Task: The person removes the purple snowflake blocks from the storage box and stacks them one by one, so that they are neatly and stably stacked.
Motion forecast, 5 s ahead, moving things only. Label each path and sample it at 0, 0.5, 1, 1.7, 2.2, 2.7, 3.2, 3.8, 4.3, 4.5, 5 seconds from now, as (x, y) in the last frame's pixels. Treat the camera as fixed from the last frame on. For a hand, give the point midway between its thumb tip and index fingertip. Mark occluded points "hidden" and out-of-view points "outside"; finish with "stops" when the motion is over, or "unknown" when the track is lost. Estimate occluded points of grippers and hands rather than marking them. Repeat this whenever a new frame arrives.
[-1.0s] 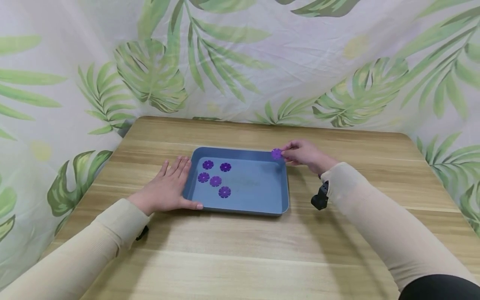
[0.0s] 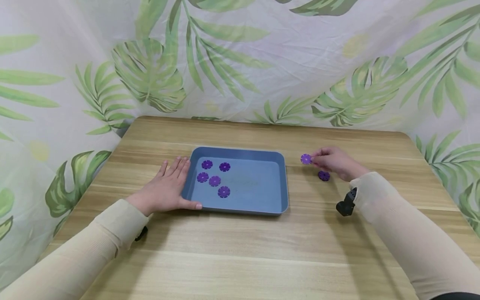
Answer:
purple snowflake block: (306, 158) (317, 162) (325, 167) (328, 173) (326, 174) stops
right hand: (301, 160) (310, 163) (318, 169) (322, 173) (321, 174) (320, 174) (320, 174) (320, 173) (308, 174) stops

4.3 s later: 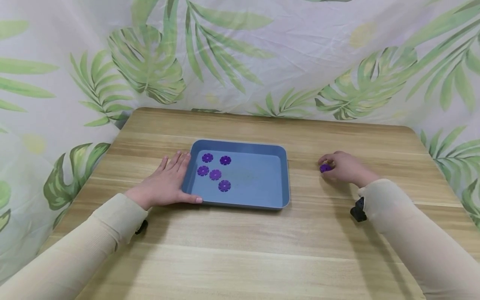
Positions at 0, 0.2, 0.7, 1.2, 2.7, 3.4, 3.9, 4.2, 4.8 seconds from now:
purple snowflake block: (224, 186) (224, 186) (224, 186) (224, 186) (224, 186) (224, 185) (227, 185) (228, 181) (255, 156)
right hand: (310, 169) (310, 170) (311, 170) (300, 152) (221, 185) (216, 186) (221, 185) (224, 179) (250, 156)

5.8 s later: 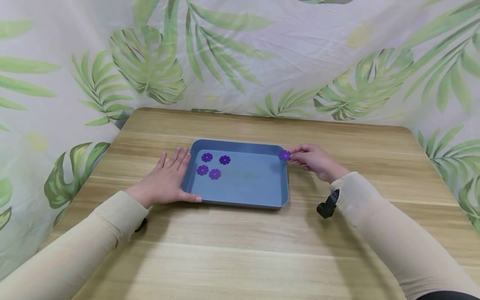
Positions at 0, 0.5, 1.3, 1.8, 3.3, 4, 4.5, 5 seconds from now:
purple snowflake block: (285, 155) (303, 155) (327, 160) (330, 166) (326, 169) stops
right hand: (280, 156) (297, 155) (319, 161) (323, 166) (322, 168) (322, 168) (322, 159) (274, 148)

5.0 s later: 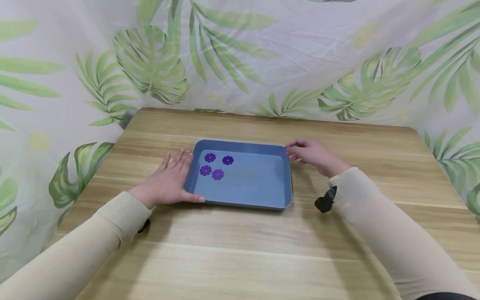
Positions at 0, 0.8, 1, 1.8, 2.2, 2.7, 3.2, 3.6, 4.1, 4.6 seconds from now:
dark purple snowflake block: (228, 160) (228, 160) (228, 160) (228, 160) (229, 160) (231, 163) (236, 160) (243, 151) (252, 150) (265, 148)
right hand: (277, 149) (230, 148) (227, 153) (219, 160) (222, 162) (226, 161) (231, 157) (240, 153) (248, 149) (262, 147)

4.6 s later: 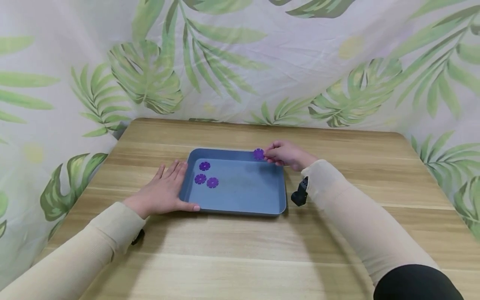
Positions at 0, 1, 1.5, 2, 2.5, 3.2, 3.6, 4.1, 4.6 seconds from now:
dark purple snowflake block: (259, 154) (284, 150) (300, 153) (310, 156) (321, 165) (326, 173) stops
right hand: (255, 153) (280, 149) (296, 153) (304, 157) (315, 165) (320, 173) stops

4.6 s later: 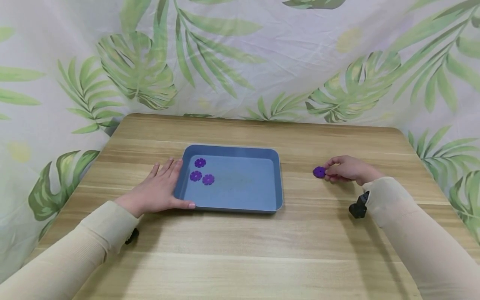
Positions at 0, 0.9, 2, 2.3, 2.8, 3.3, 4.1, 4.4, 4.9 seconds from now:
light purple snowflake block: (209, 179) (209, 179) (209, 179) (209, 179) (209, 179) (207, 179) (211, 173) (216, 168) (232, 167)
right hand: (314, 171) (285, 150) (208, 167) (206, 171) (200, 177) (199, 180) (207, 171) (211, 166) (228, 166)

